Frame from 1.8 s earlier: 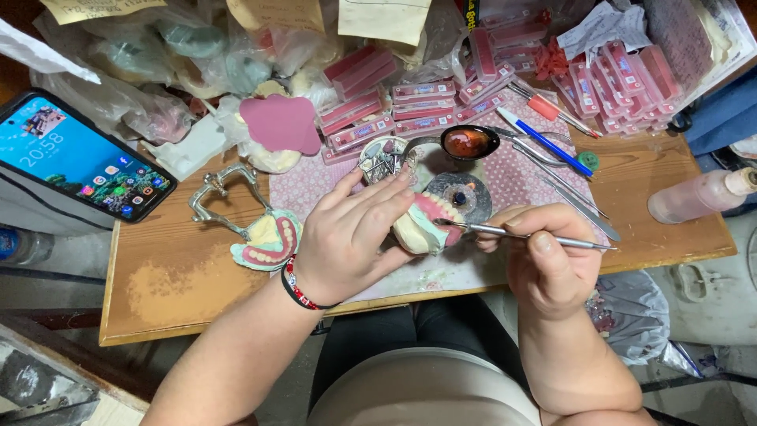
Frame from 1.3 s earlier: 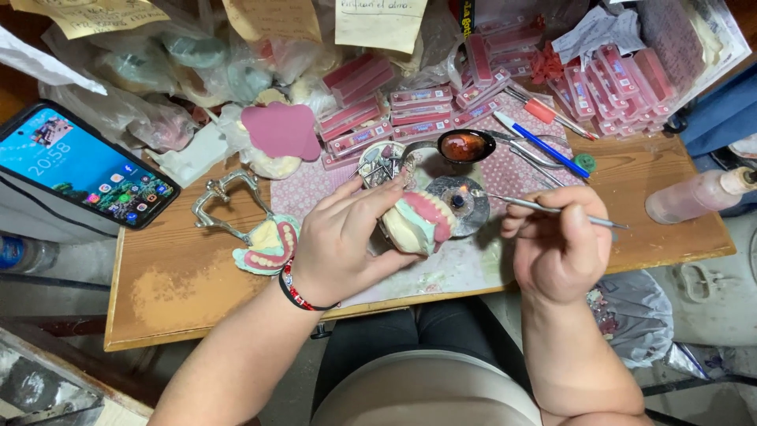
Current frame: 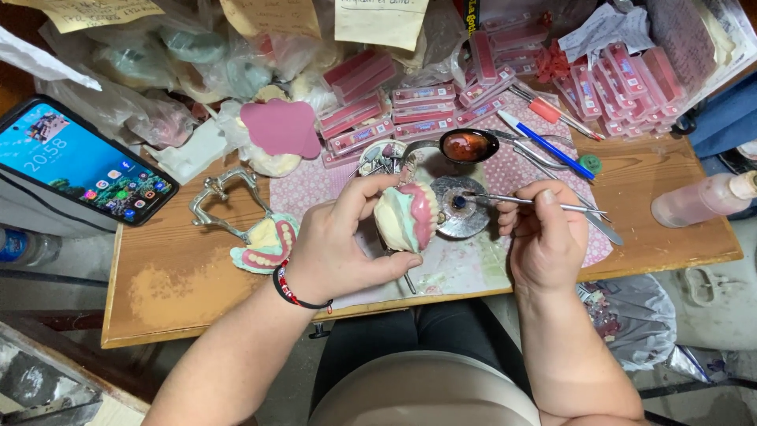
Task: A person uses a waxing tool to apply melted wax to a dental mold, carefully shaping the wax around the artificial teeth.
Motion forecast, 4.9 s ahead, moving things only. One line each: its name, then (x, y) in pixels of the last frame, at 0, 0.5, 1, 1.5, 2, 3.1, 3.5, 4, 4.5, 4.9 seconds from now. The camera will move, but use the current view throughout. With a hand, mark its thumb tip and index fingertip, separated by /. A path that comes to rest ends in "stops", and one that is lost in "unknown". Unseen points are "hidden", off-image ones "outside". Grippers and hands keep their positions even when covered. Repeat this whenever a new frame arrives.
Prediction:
upper denture mold with pink wax on metal articulator: (406, 218) (409, 225) (414, 233) (415, 240) stops
slim metal waxing tool: (532, 204) (537, 202) (538, 169) (525, 235) (523, 241) (516, 223) (523, 247) (519, 254) (525, 249) (532, 246)
left hand: (413, 262)/(397, 180) (411, 262)/(399, 185) (414, 271)/(404, 194) (412, 275)/(410, 199) (413, 275)/(411, 202) (412, 279)/(415, 205) stops
right hand: (543, 193)/(525, 196) (545, 190)/(528, 194) (542, 159)/(529, 161) (539, 233)/(516, 228) (531, 244)/(510, 236) (533, 223)/(509, 217) (537, 252)/(515, 240) (527, 265)/(507, 249) (537, 258)/(518, 243) (545, 253)/(524, 239)

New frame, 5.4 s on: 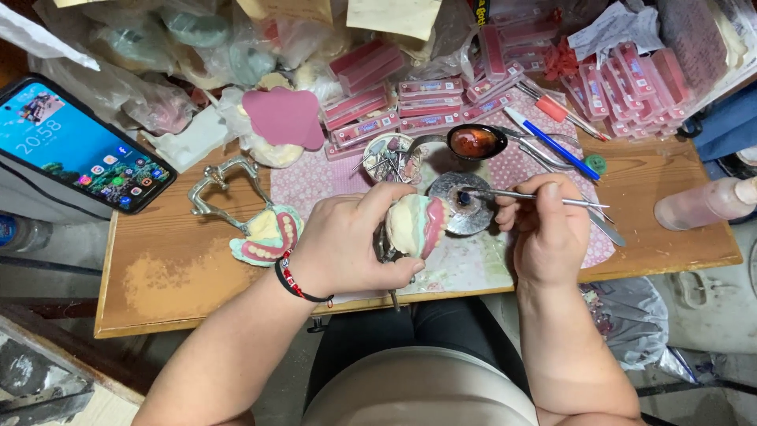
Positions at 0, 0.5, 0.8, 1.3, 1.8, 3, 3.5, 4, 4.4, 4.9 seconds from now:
slim metal waxing tool: (535, 198) (536, 201) (539, 203) (546, 217) (520, 263) (517, 236) (516, 247) (522, 239) (512, 256) (511, 256)
right hand: (552, 185)/(525, 190) (551, 189)/(526, 193) (551, 189)/(527, 194) (557, 207)/(535, 207) (520, 264)/(502, 250) (544, 231)/(512, 232) (535, 248)/(501, 244) (544, 241)/(510, 236) (530, 265)/(496, 255) (532, 266)/(497, 256)

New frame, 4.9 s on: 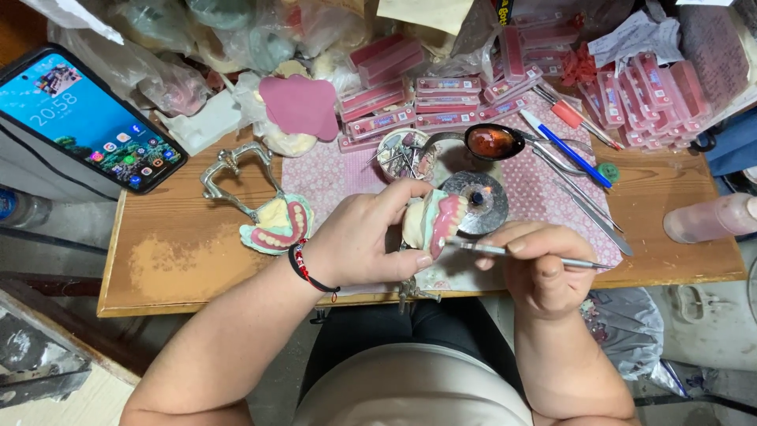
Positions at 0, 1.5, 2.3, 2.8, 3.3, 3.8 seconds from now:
upper denture mold with pink wax on metal articulator: (432, 224) (413, 203) (419, 217) (433, 231) stops
slim metal waxing tool: (529, 254) (548, 198) (557, 198) (526, 251) (517, 240) (512, 237)
left hand: (427, 265)/(432, 197) (426, 249)/(416, 172) (429, 255)/(414, 186) (437, 270)/(430, 202) (435, 274)/(431, 204) (431, 277)/(430, 207)
right hand: (551, 265)/(513, 254) (555, 187)/(537, 192) (568, 185)/(547, 189) (542, 249)/(511, 250) (535, 243)/(506, 240) (531, 241)/(505, 234)

